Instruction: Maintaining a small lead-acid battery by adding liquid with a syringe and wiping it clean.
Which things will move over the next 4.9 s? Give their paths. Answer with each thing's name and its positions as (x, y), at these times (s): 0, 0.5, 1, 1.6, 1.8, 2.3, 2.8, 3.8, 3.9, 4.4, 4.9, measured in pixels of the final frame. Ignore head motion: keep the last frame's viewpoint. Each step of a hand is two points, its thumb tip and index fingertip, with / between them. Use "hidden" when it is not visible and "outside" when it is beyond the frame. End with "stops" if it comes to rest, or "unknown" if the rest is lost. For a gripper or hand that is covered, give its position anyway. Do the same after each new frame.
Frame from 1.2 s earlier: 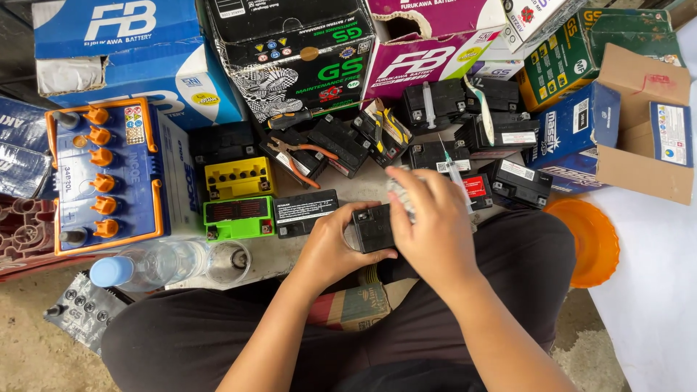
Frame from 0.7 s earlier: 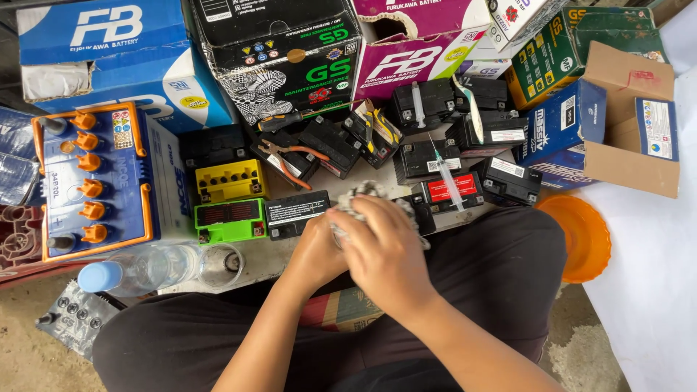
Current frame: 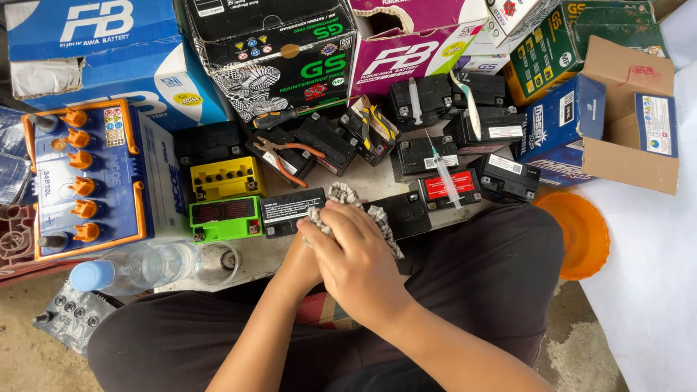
small black battery with red and white label: (387, 221) (384, 220) (360, 212) (329, 210) (319, 202) (297, 217) (225, 219) (267, 231) (267, 234) (296, 233) (304, 215)
gray checkered cloth: (359, 212) (453, 208) (411, 220) (374, 174) (355, 204) (389, 181) (306, 173) (265, 134) (260, 142) (194, 158) (194, 158)
left hand: (368, 254)/(357, 206) (378, 255)/(362, 200) (359, 232)/(337, 200) (320, 212)/(316, 207) (305, 212)/(305, 208) (230, 206)/(275, 194) (139, 228)/(187, 195) (214, 240)/(241, 211) (222, 241)/(231, 201) (284, 260)/(271, 216) (310, 253)/(286, 200)
right hand: (313, 243)/(303, 222) (445, 202)/(449, 185) (394, 226)/(412, 208) (354, 185)/(345, 164) (322, 230)/(303, 214) (390, 162)/(397, 144) (304, 141)/(322, 131) (274, 144)/(275, 84) (271, 157)/(262, 95) (232, 147)/(228, 115) (297, 123)/(300, 107)

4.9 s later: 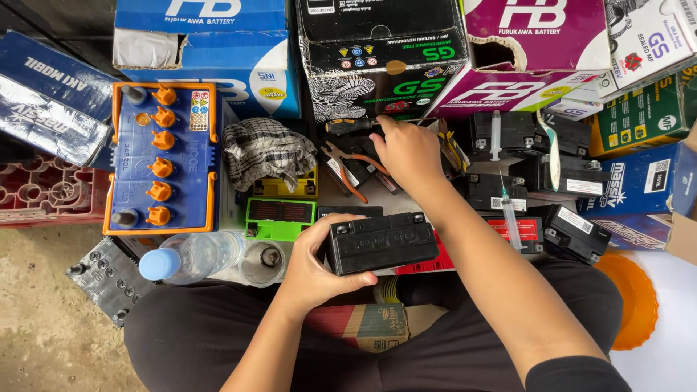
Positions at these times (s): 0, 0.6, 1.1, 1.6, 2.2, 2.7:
screwdriver with black and yellow handle: (366, 124) (363, 125) (598, 213) (571, 334) (489, 345) (481, 360)
left hand: (381, 285)/(364, 222) (378, 287)/(370, 223) (368, 292)/(367, 228) (363, 287)/(363, 230) stops
right hand: (376, 138)/(381, 122) (366, 128)/(366, 118) (570, 215)/(625, 203) (551, 337)/(603, 328) (473, 356)/(481, 331) (469, 387)/(474, 349)

